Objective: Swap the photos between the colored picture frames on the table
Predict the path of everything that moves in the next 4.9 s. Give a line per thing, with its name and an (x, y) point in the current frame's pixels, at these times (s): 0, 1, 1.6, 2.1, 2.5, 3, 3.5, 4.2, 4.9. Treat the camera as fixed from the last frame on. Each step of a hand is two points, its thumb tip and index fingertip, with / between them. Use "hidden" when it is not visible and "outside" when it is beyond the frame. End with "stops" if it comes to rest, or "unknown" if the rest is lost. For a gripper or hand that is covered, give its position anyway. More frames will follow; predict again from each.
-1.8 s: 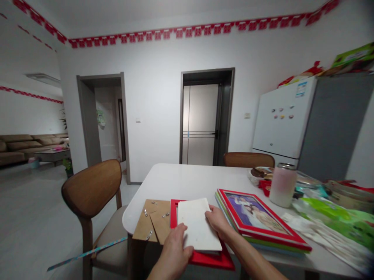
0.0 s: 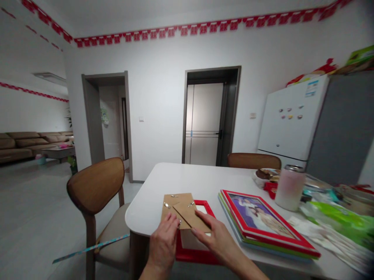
red picture frame: (200, 232) (195, 227) (198, 226) (198, 229) (194, 227) (193, 226) (194, 228) (194, 234) (197, 198)
brown frame backing board: (182, 212) (196, 224) (197, 224) (196, 227) (195, 223) (193, 223) (193, 225) (192, 232) hidden
left hand: (174, 230)/(181, 219) (194, 264)/(191, 239) (192, 259)/(190, 234) (190, 258)/(189, 237) (189, 256)/(189, 237) (188, 254)/(187, 237) (187, 261)/(187, 237) (191, 276)/(187, 243) (201, 223)/(198, 214)
right hand: (193, 229)/(192, 210) (214, 244)/(210, 230) (209, 221)/(206, 224) (207, 227)/(204, 227) (200, 255)/(192, 246) (199, 261)/(191, 246) (187, 222)/(182, 222) (187, 207)/(188, 210) (212, 218)/(204, 215)

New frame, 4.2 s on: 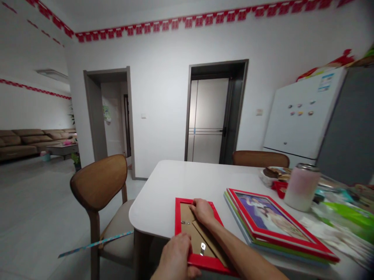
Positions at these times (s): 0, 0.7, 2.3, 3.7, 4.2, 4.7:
red picture frame: (200, 233) (204, 197) (197, 183) (198, 182) (203, 198) (219, 245)
photo of couple with red dress: hidden hidden (197, 181) (197, 180) (203, 195) hidden
brown frame backing board: (199, 232) hidden hidden hidden hidden (218, 242)
red picture frame with purple photo: (272, 219) (272, 219) (198, 194) (197, 184) stops
stacked green and blue picture frames: (270, 248) (270, 248) (198, 201) stops
left hand: (198, 278)/(193, 243) (209, 223)/(206, 214) (188, 197)/(185, 187) (188, 174)/(198, 192) (201, 205)/(199, 202) outside/(254, 264)
right hand: (192, 205)/(193, 208) (221, 218)/(211, 214) (212, 185)/(212, 184) (198, 183)/(199, 185) (205, 219)/(200, 204) (246, 237)/(231, 222)

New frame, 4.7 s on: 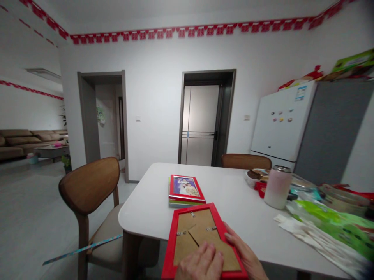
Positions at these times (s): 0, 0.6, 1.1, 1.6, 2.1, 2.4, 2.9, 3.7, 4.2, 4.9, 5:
red picture frame: (199, 240) (192, 234) (192, 235) (187, 232) (189, 231) (189, 231) (191, 232) (192, 233) (200, 229) (204, 232) (205, 235)
photo of couple with red dress: hidden hidden hidden hidden hidden hidden hidden (192, 231) (200, 228) (173, 221) (175, 226)
brown frame backing board: (198, 237) (192, 232) (191, 233) (187, 231) (188, 229) (186, 227) (189, 228) (150, 222) (146, 223) stops
left hand: (218, 273)/(226, 254) (211, 268)/(214, 253) (190, 276)/(180, 238) (190, 274)/(181, 242) (192, 268)/(183, 239) (192, 271)/(180, 242) (189, 263)/(179, 229) (137, 217)/(135, 209) (176, 237)/(175, 217) (159, 226)/(158, 212) (156, 233)/(155, 218)
right hand: (222, 231)/(212, 219) (210, 231)/(202, 222) (202, 221)/(199, 219) (184, 209)/(183, 209) (177, 219)/(175, 221) (194, 247)/(186, 242) (197, 235)/(191, 221) (210, 227)/(209, 217) unknown

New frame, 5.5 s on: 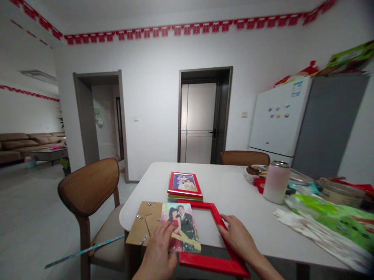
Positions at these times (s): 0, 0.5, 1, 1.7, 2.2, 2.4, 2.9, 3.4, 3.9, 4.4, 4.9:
red picture frame: (206, 233) (205, 234) (205, 234) (206, 234) (204, 233) (204, 233) (200, 231) stops
photo of couple with red dress: (180, 227) (176, 209) (201, 220) (205, 226) (202, 226) (202, 226) (199, 229) (198, 228) (198, 228) hidden hidden
brown frame backing board: (146, 222) (146, 222) (146, 222) (146, 222) (146, 222) (146, 222) (148, 223) (163, 213) (203, 225) stops
left hand: (170, 251)/(175, 226) (170, 230)/(176, 213) (184, 226)/(178, 213) (191, 261)/(191, 232) (191, 260)/(191, 232) (191, 261)/(192, 233) (160, 262)/(166, 230) (148, 229)/(159, 215) (203, 249)/(199, 230) (203, 276)/(195, 231) (197, 268)/(195, 243)
right hand: (219, 222)/(217, 216) (185, 204)/(188, 195) (213, 215)/(205, 205) (213, 213)/(206, 210) (211, 215)/(204, 211) (210, 215)/(206, 213) (207, 227)/(204, 217) (201, 224)/(196, 212) (219, 250)/(209, 230) (219, 248)/(204, 225) (218, 240)/(211, 226)

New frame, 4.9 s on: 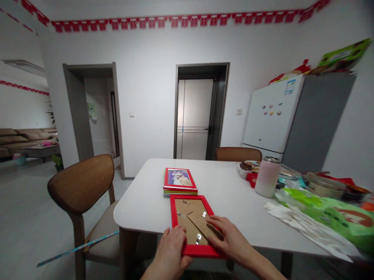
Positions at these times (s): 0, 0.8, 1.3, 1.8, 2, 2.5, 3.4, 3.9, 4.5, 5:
red picture frame: (195, 223) (195, 224) (194, 223) (191, 225) (191, 225) (190, 228) (190, 229) (203, 205) (239, 205) (230, 205)
photo of couple with red dress: hidden hidden hidden hidden hidden hidden hidden hidden (239, 204) (227, 203)
brown frame backing board: (194, 221) (194, 222) (194, 220) (190, 222) (190, 222) (189, 227) (189, 227) (202, 205) hidden hidden
left hand: (190, 261)/(189, 237) (193, 260)/(189, 232) (192, 259)/(188, 233) (189, 262)/(186, 231) (188, 262)/(186, 234) (186, 271)/(184, 236) (201, 273)/(202, 240) (206, 235)/(203, 217) (226, 219)/(222, 205) (210, 214)/(202, 201)
right hand: (210, 233)/(205, 220) (207, 226)/(200, 221) (200, 249)/(192, 245) (182, 221)/(177, 222) (181, 224)/(177, 224) (185, 202)/(186, 204) (187, 202)/(187, 203) (214, 209)/(206, 209) (251, 203)/(246, 199) (225, 195)/(222, 190)

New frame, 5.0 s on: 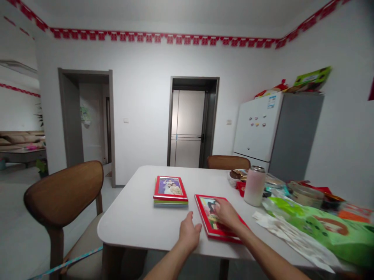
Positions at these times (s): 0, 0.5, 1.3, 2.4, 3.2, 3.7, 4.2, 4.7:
red picture frame with purple photo: (171, 187) (169, 192) (178, 238) (177, 245) (177, 242) (175, 239) (175, 239) (180, 247)
brown frame backing board: hidden hidden (178, 237) (177, 242) (177, 240) (173, 235) (173, 235) (172, 229)
left hand: (199, 226)/(193, 211) (165, 202)/(165, 204) (192, 267)/(197, 249) outside/(169, 256) outside/(170, 259) outside/(168, 261) outside/(168, 259) (165, 249)/(162, 226)
right hand: (215, 205)/(212, 199) (172, 208)/(169, 204) (193, 230)/(185, 228) (190, 230)/(187, 232) (170, 218)/(168, 218) (180, 261)/(174, 260) (179, 257)/(171, 240) (180, 235)/(174, 221)

